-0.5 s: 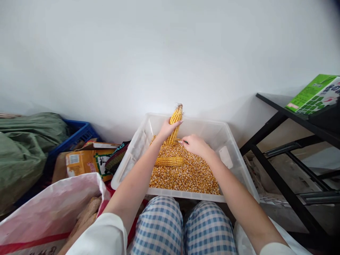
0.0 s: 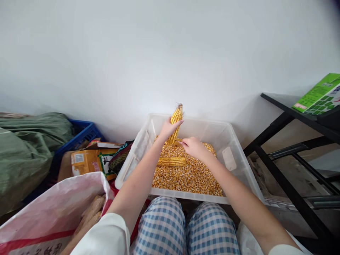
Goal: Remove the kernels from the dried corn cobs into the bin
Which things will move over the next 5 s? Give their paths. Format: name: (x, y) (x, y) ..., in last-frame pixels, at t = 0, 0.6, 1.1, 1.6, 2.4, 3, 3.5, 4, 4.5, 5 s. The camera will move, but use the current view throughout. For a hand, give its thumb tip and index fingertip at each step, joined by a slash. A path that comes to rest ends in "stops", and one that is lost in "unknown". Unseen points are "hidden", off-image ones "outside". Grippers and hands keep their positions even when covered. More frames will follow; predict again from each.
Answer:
dried yellow corn cob: (175, 124) (184, 131) (179, 124) (175, 122) (173, 121) (179, 122) (174, 122) stops
green-handled screwdriver: (183, 142) (182, 146) (185, 146) (187, 141) (187, 139) (180, 156) (187, 138) stops
left hand: (182, 122)/(179, 120) (189, 137)/(187, 131) (188, 124)/(183, 121) (182, 118)/(179, 119) (180, 117)/(178, 119) (187, 123)/(184, 118) (181, 117)/(179, 119) stops
right hand: (181, 143)/(183, 147) (180, 147)/(182, 149) (181, 147)/(183, 151) (184, 141)/(186, 146) (185, 139)/(185, 143) (179, 154)/(181, 157) (185, 138)/(186, 142) stops

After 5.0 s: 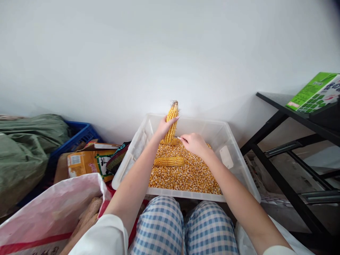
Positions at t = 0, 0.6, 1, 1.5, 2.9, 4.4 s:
dried yellow corn cob: (172, 123) (174, 123) (174, 123) (182, 132) (174, 124) (173, 124)
left hand: (178, 118)/(176, 119) (181, 120)/(178, 119) (181, 121)/(178, 119) (188, 137)/(186, 134) (182, 120)/(178, 120) (178, 118)/(178, 122)
right hand: (181, 139)/(184, 143) (179, 141)/(181, 144) (179, 142)/(180, 144) (181, 146)/(184, 150) (182, 140)/(184, 144) (181, 141)/(181, 145)

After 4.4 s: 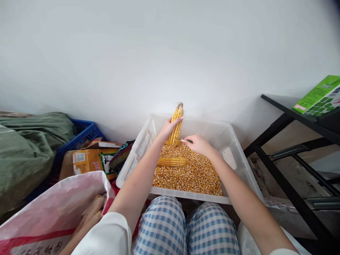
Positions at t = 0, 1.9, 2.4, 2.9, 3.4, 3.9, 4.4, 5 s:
dried yellow corn cob: (176, 124) (177, 126) (179, 126) (186, 132) (184, 124) (176, 123) (177, 123) (187, 129)
green-handled screwdriver: (187, 140) (187, 139) (184, 142) (186, 144) (184, 146) (185, 138) (182, 139) (177, 154)
left hand: (182, 118)/(181, 122) (184, 121)/(182, 123) (187, 124)/(184, 123) (190, 137)/(188, 134) (192, 126)/(186, 123) (184, 119)/(181, 121) (184, 121)/(181, 120) (194, 135)/(188, 129)
right hand: (184, 141)/(184, 145) (186, 139)/(186, 144) (183, 142)/(185, 146) (184, 145)/(185, 149) (181, 147)/(183, 151) (185, 139)/(186, 142) (183, 140)/(184, 144) (176, 156)/(179, 159)

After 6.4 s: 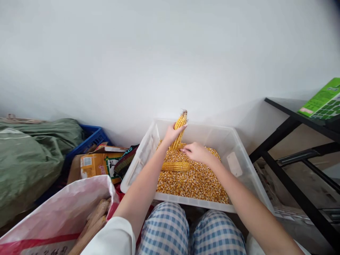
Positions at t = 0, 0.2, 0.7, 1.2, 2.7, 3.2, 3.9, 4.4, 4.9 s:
dried yellow corn cob: (178, 130) (178, 130) (178, 130) (177, 130) (180, 132) (182, 138) (182, 136) (186, 139) (183, 135)
green-handled screwdriver: (185, 149) (187, 147) (188, 151) (186, 150) (187, 142) (188, 146) (188, 145) (187, 149) (189, 143)
left hand: (186, 125)/(184, 125) (184, 123)/(183, 125) (185, 125)/(182, 126) (183, 124)/(182, 126) (187, 128)/(184, 127) (191, 135)/(186, 134) (193, 137)/(191, 131) (195, 141)/(188, 141) unknown
right hand: (183, 151)/(185, 155) (186, 147)/(187, 152) (185, 152)/(187, 157) (184, 151)/(186, 155) (189, 143)/(189, 146) (188, 147)/(190, 151) (188, 146)/(189, 150) (184, 152)/(187, 155) (188, 143)/(189, 147)

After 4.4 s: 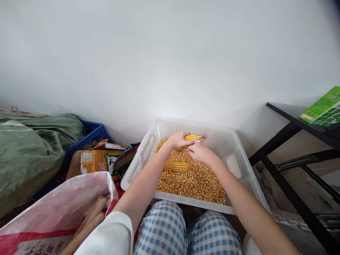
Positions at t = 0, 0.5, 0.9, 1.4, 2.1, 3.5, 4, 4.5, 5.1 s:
dried yellow corn cob: (188, 140) (184, 135) (182, 132) (185, 135) (189, 139) (192, 142) (180, 133) (181, 136) (182, 139)
green-handled screwdriver: (188, 149) (191, 143) (190, 143) (189, 145) (186, 154) (182, 159) (192, 142) (191, 143) (189, 145)
right hand: (185, 152)/(187, 155) (190, 143)/(190, 148) (189, 143)/(190, 147) (189, 144)/(190, 148) (184, 153)/(187, 156) (182, 158)/(184, 160) (191, 142)/(191, 145) (190, 142)/(189, 147) (189, 146)/(189, 150)

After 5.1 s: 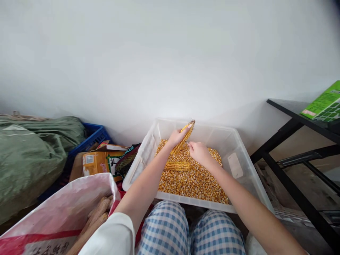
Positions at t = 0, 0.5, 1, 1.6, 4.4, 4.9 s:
dried yellow corn cob: (182, 138) (185, 139) (190, 138) (182, 137) (182, 139) (182, 140)
green-handled screwdriver: (189, 145) (188, 149) (185, 152) (195, 141) (193, 142) (191, 142)
left hand: (188, 127)/(188, 133) (195, 141)/(187, 142) (197, 138)/(192, 140) (186, 125)/(189, 134) (187, 127)/(188, 135) (188, 129)/(187, 138)
right hand: (190, 145)/(190, 149) (188, 150)/(189, 153) (185, 153)/(186, 157) (192, 142)/(192, 147) stops

